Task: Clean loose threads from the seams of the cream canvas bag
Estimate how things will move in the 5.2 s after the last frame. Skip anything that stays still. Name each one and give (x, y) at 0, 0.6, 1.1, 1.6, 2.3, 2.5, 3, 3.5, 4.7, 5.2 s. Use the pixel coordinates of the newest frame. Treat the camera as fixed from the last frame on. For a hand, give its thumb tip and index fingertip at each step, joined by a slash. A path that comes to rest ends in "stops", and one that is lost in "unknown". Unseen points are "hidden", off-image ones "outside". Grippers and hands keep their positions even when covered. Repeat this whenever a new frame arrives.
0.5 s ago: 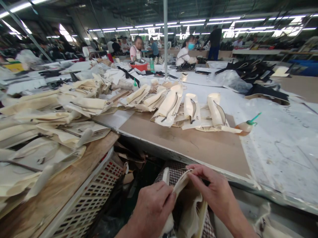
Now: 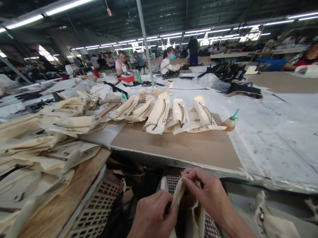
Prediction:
cream canvas bag: (186, 212) (182, 226) (185, 224) (191, 212) (195, 219) (195, 220) (185, 217) (183, 229) outside (207, 225)
left hand: (171, 203)/(172, 211) (172, 196)/(171, 206) (172, 207)/(167, 221) (183, 190)/(184, 199) (186, 194)/(187, 202) (188, 195)/(187, 202) (185, 170)/(185, 173) (171, 170)/(174, 174) (205, 193)/(202, 198) (201, 190)/(200, 197)
right hand: (186, 179)/(189, 188) (183, 182)/(185, 188) (183, 184)/(185, 192) (195, 192)/(196, 198) (197, 191)/(202, 199) (196, 191)/(204, 193) (206, 176)/(209, 159) outside/(215, 228) (233, 229)/(220, 207) (219, 213)/(204, 198)

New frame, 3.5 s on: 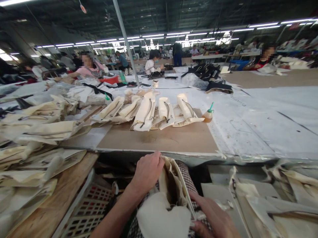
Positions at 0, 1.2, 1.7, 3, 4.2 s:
cream canvas bag: (169, 204) (199, 204) (187, 195) (182, 190) (177, 194)
left hand: (158, 160)/(161, 163) (186, 173)/(184, 177) (182, 171)/(181, 176) (173, 175)/(174, 170) (172, 173)/(170, 171)
right hand: (200, 223)/(193, 196) (206, 193)/(198, 181) (196, 184)/(185, 176) (188, 178)/(176, 176) (180, 179)/(175, 166)

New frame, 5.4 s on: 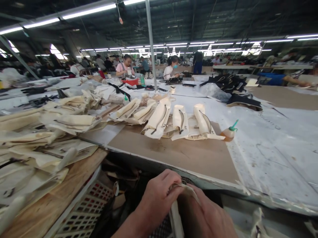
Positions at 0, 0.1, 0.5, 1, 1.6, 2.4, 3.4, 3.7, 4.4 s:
cream canvas bag: (185, 213) (185, 213) (187, 212) (188, 214) (190, 216) (189, 222) (191, 227) (190, 223) (186, 221)
left hand: (179, 188)/(182, 189) (179, 186)/(184, 189) (179, 188)/(188, 190) (181, 194)/(182, 201) (182, 187)/(183, 194) (182, 189)/(185, 196) (178, 201)/(182, 197) (178, 196)/(178, 195) (176, 190)/(172, 190)
right hand: (193, 200)/(183, 187) (193, 200)/(183, 188) (195, 199)/(185, 187) (196, 198)/(186, 184) (194, 197)/(187, 186) (195, 195)/(188, 190) (196, 193)/(189, 192) (196, 191)/(188, 190) (191, 193)/(185, 188)

